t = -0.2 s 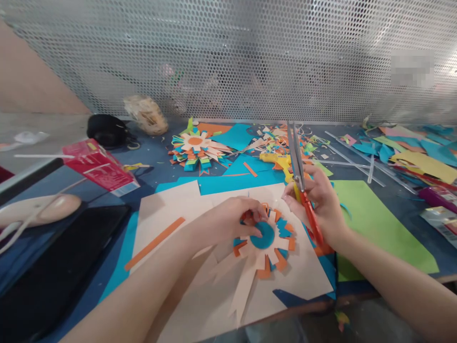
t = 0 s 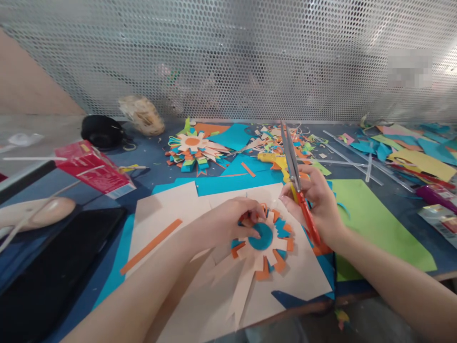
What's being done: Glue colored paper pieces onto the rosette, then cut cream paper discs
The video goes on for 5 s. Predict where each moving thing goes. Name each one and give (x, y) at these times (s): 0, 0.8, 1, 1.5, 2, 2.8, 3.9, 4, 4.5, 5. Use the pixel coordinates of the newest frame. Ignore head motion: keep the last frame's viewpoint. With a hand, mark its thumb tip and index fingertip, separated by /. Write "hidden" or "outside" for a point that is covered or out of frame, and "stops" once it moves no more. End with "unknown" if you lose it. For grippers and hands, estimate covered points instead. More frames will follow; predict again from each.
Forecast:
red and yellow handled scissors: (298, 192) (295, 195) (294, 195) (292, 194) (292, 195) (278, 197) (294, 201) (290, 209) (280, 230) (298, 205)
blue paper disc: (261, 236) (261, 237) (262, 237) (262, 234) (264, 230) (258, 201) (273, 209) (270, 215) (249, 220) (256, 227)
left hand: (258, 235)/(261, 225) (262, 231)/(259, 232) (260, 243)/(255, 233) (265, 256)/(260, 224) (267, 231)/(260, 224) (264, 196)/(253, 192) (257, 216)/(260, 213) (256, 210)/(258, 198) (261, 224)/(264, 209) (254, 226)/(255, 211)
right hand: (279, 200)/(293, 175) (276, 203)/(288, 177) (276, 202)/(288, 178) (275, 203)/(287, 179) (275, 205)/(285, 179) (264, 212)/(274, 181) (284, 211)/(282, 181) (284, 220)/(277, 187) (287, 233)/(264, 200) (283, 216)/(283, 181)

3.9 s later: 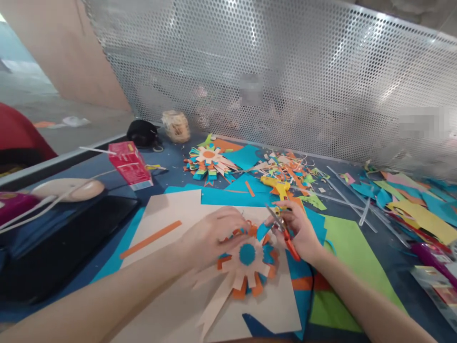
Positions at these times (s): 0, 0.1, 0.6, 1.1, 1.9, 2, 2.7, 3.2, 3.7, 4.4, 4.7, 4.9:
red and yellow handled scissors: (283, 229) (277, 235) (264, 254) (284, 232) (289, 225) (288, 226) (291, 221) (289, 224) (289, 227) (282, 208) (275, 207) (277, 203)
blue paper disc: (263, 232) (259, 237) (238, 238) (244, 246) (247, 255) (247, 256) (247, 256) (247, 257) (249, 260) (229, 237) stops
paper rosette with blue center and cream tails: (247, 253) (247, 253) (247, 253) (248, 254) (249, 256) (249, 257) (250, 257) (249, 258) (252, 262) (232, 238) stops
left hand: (246, 235)/(250, 233) (247, 229)/(251, 219) (249, 244)/(254, 230) (242, 244)/(247, 230) outside/(246, 270) outside/(248, 271) (222, 340)/(249, 272) outside/(253, 267) outside/(252, 273) (229, 299)/(235, 244) (229, 298)/(238, 243) (231, 294)/(237, 245)
right hand: (272, 236)/(276, 207) (270, 245)/(270, 212) (271, 260)/(256, 221) (270, 241)/(276, 208) (274, 234)/(283, 208) (272, 236)/(281, 208) (276, 232)/(284, 209) (274, 233)/(282, 208) (276, 233)/(283, 207) (282, 216)/(289, 195) (282, 222)/(286, 196) (282, 221)/(288, 193)

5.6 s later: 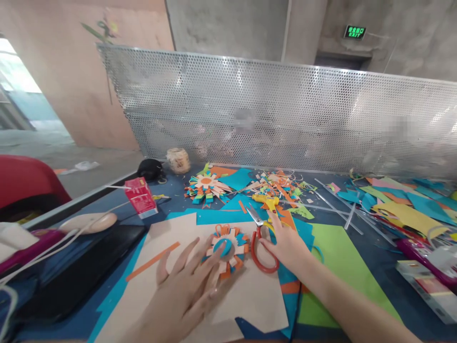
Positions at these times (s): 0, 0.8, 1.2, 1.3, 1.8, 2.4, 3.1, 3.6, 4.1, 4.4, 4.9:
red and yellow handled scissors: (260, 224) (249, 234) stops
blue paper disc: (222, 248) (224, 246) (223, 237) (222, 234) (218, 221) (211, 212) (209, 209) (209, 209) (210, 209) (211, 211) (215, 218)
yellow hot glue gun with glue stick: (268, 202) (268, 202) (268, 202) (268, 202) (268, 200) (271, 191) (255, 229) (256, 234) (254, 232) stops
left hand: (211, 286)/(226, 252) (223, 237)/(221, 245) (224, 232)/(222, 240) (220, 230)/(217, 241) (218, 221)/(212, 230) (212, 209)/(207, 218) (205, 204)/(201, 211) (206, 204)/(202, 210) (207, 205)/(203, 211) (209, 207)/(204, 214) (219, 214)/(213, 220)
right hand: (263, 238)/(269, 212) (272, 230)/(266, 221) (273, 223)/(270, 216) (270, 209)/(282, 205) (269, 206)/(274, 202) (267, 203)/(273, 201) (262, 239)/(266, 222) (264, 241)/(266, 227) (264, 239)/(264, 225) (263, 236)/(265, 223) (261, 233)/(266, 223)

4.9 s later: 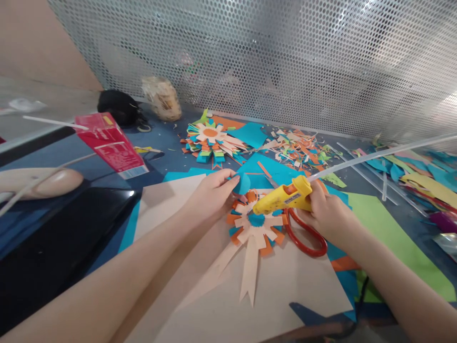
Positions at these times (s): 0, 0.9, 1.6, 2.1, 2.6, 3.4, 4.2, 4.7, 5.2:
blue paper disc: (241, 183) (243, 186) (242, 187) (235, 170) (272, 152) hidden (328, 151) (312, 154) (302, 157)
yellow hot glue gun with glue stick: (287, 197) (290, 193) (289, 192) (288, 197) (289, 188) (305, 189) (306, 186) (293, 186) (289, 188)
left hand: (245, 177)/(239, 185) (249, 181)/(241, 190) (247, 181)/(240, 190) (237, 171)/(244, 166) (292, 153)/(288, 152) (340, 157)/(329, 163) (342, 157)/(332, 162) (330, 158)/(317, 164) (316, 162)/(308, 167)
right hand: (297, 203)/(301, 191) (292, 204)/(303, 188) (299, 202)/(304, 186) (296, 206)/(300, 188) (297, 198)/(302, 184) (293, 194)/(303, 186) (297, 190)/(307, 189) (286, 191)/(296, 190) (283, 191)/(293, 189)

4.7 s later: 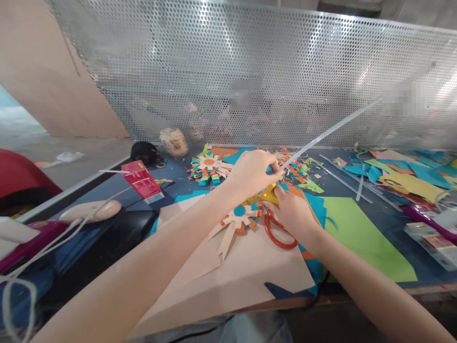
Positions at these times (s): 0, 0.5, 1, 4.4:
blue paper disc: (271, 170) (265, 173) (267, 172) (226, 201)
left hand: (282, 171)/(277, 176) (275, 175)/(272, 179) (276, 174)/(273, 178) (233, 202)/(237, 203)

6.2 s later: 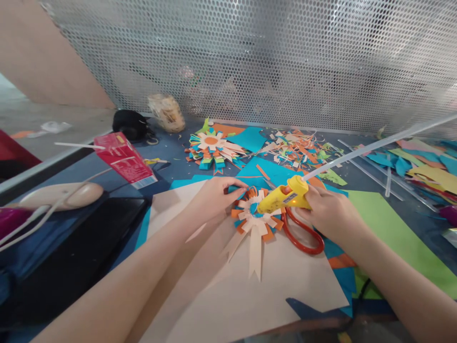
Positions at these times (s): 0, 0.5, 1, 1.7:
left hand: (244, 190)/(247, 192) (244, 190)/(246, 192) (245, 189)/(246, 191) (248, 177)/(247, 181)

